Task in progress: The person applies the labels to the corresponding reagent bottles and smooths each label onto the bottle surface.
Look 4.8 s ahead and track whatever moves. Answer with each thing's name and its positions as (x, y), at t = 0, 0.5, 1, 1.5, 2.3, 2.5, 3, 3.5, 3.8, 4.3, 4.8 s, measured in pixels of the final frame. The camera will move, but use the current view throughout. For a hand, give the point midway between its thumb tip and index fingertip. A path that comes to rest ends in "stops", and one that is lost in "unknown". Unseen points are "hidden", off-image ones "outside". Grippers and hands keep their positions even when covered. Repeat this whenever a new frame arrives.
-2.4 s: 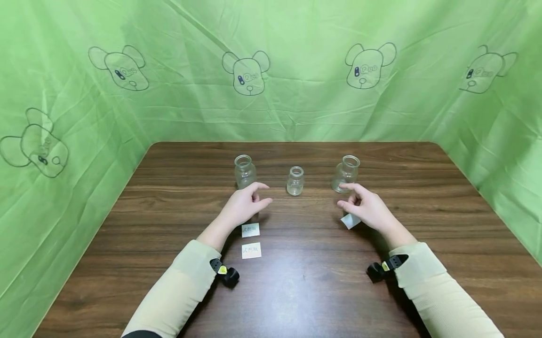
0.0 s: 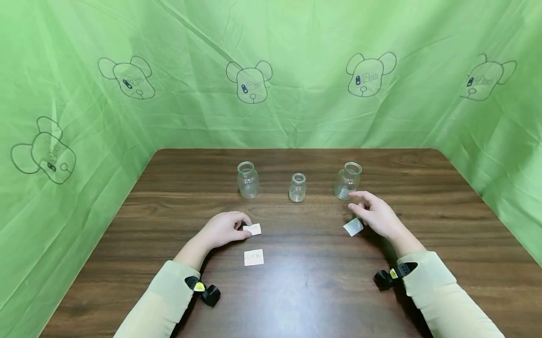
white handwritten label: (252, 229) (253, 220) (258, 210) (268, 207) (286, 200) (293, 201) (302, 204) stops
left hand: (248, 232) (249, 223) (255, 212) (264, 209) (283, 202) (290, 202) (299, 206) (301, 206) (303, 206) (301, 203) (304, 207)
right hand: (349, 201) (347, 201) (342, 201) (334, 200) (323, 202) (318, 205) (314, 208) (313, 209) (312, 210) stops

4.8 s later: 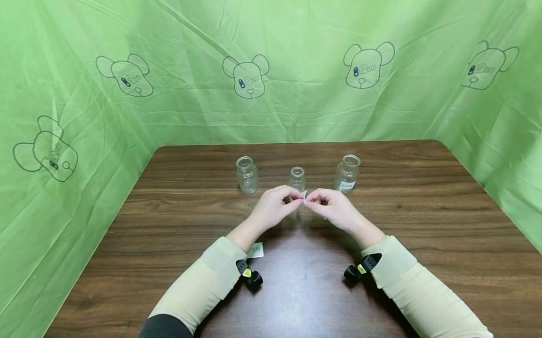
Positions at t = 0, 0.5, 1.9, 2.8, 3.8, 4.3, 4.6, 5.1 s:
white handwritten label: (303, 196) (304, 200) (301, 203) (298, 204) (283, 202) (277, 201) (274, 200) (271, 199)
pale label backing paper: hidden hidden (308, 204) (315, 205) (333, 205) (338, 205) (344, 207) (347, 209)
left hand: (302, 201) (302, 204) (292, 206) (287, 206) (272, 204) (265, 203) (262, 202) (259, 201)
right hand: (306, 205) (305, 207) (316, 208) (325, 208) (340, 208) (345, 209) (352, 211) (358, 214)

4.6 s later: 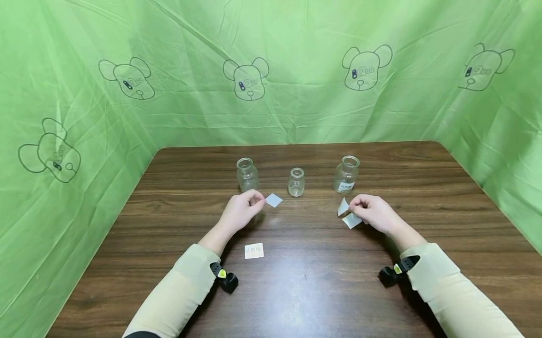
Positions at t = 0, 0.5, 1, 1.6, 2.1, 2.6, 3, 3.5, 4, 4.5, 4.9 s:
white handwritten label: (274, 200) (271, 200) (271, 200) (272, 198) (275, 194) (282, 191) (293, 193) stops
left hand: (262, 202) (259, 202) (259, 202) (260, 199) (264, 195) (271, 193) (282, 194) (291, 199) (295, 200) (288, 197) (284, 195)
right hand: (351, 211) (357, 214) (364, 216) (361, 207) (350, 199) (326, 198) (308, 199) (299, 201) stops

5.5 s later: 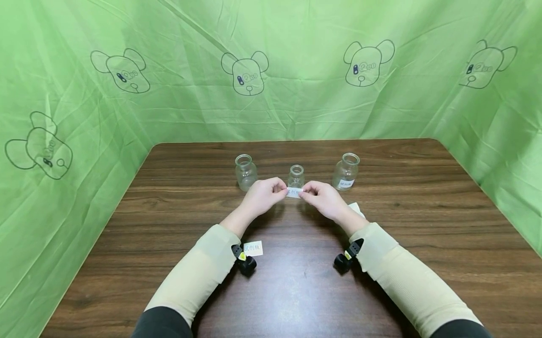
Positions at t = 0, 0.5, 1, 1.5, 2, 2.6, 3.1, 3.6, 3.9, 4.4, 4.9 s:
left hand: (285, 191) (287, 189) (288, 189) (288, 188) (287, 187) (287, 187) (287, 186) (292, 175) stops
right hand: (299, 195) (300, 193) (302, 192) (302, 190) (302, 190) (302, 189) (303, 189) (301, 178) stops

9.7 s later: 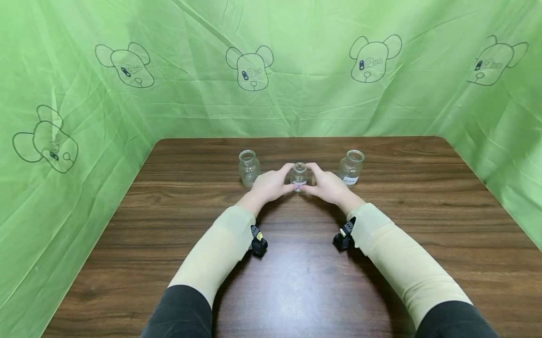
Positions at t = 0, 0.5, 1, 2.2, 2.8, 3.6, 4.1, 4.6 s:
left hand: (296, 175) (295, 175) (294, 174) (288, 178) (271, 192) (260, 223) (254, 242) (255, 238)
right hand: (301, 177) (304, 176) (304, 177) (312, 180) (309, 193) stops

